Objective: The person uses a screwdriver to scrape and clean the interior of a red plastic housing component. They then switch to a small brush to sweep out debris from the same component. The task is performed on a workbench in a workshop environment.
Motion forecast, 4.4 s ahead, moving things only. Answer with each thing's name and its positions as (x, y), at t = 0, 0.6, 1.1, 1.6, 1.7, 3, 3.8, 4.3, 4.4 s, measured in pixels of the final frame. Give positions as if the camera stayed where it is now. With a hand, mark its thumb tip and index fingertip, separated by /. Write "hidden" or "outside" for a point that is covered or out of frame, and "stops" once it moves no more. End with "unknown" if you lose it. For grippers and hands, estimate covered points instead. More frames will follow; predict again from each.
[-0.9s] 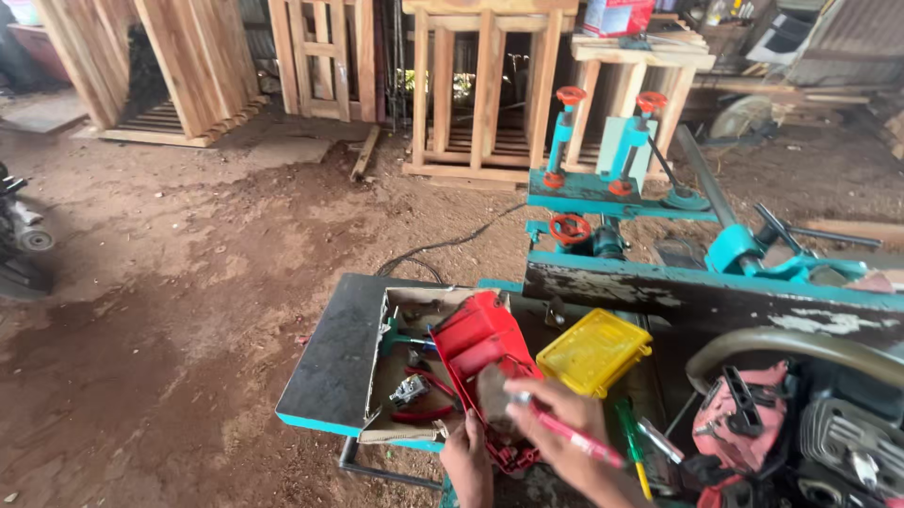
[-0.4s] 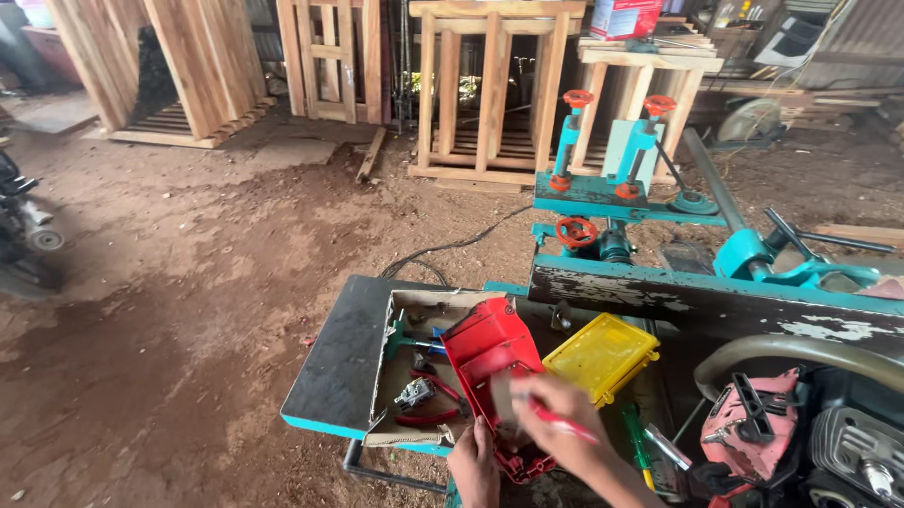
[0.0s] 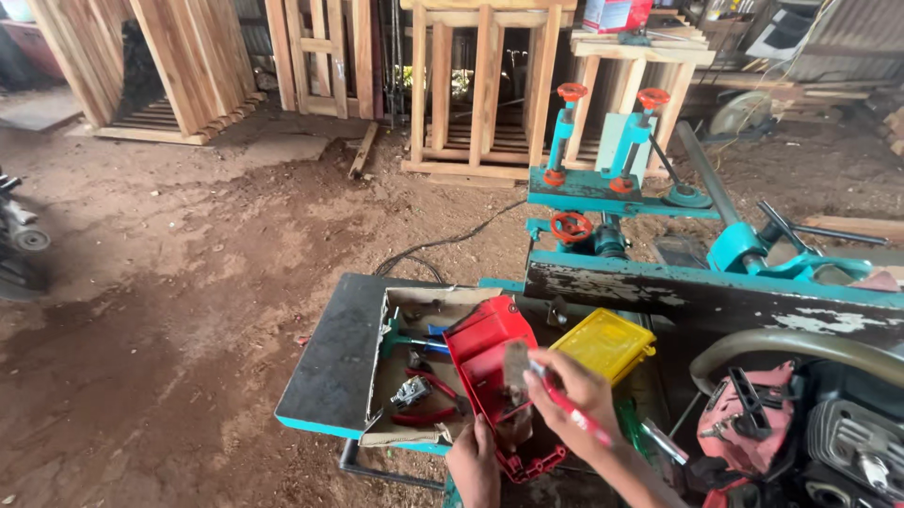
red plastic housing: (503, 384) (512, 391) (521, 400) (523, 396) (523, 397) (526, 404) (530, 406) (525, 405) (522, 406)
red-handled paintbrush: (547, 388) (536, 375) (524, 334) (536, 357) (540, 368) (562, 429) (581, 408) (507, 377) (525, 366)
left hand: (483, 419)/(497, 433) (480, 418)/(491, 433) (484, 421)/(490, 434) (483, 420)/(492, 433) (483, 422)/(492, 435) (483, 425)/(488, 436) (483, 429)/(488, 438) (477, 425)/(480, 431) (477, 433)/(481, 443)
right hand: (533, 380)/(539, 365) (523, 366)/(534, 347) (522, 330)/(513, 322) (520, 360)/(517, 354) (533, 358)/(532, 349) (552, 419)/(544, 401) (564, 400)/(564, 379) (487, 370)/(476, 359) (512, 358)/(506, 350)

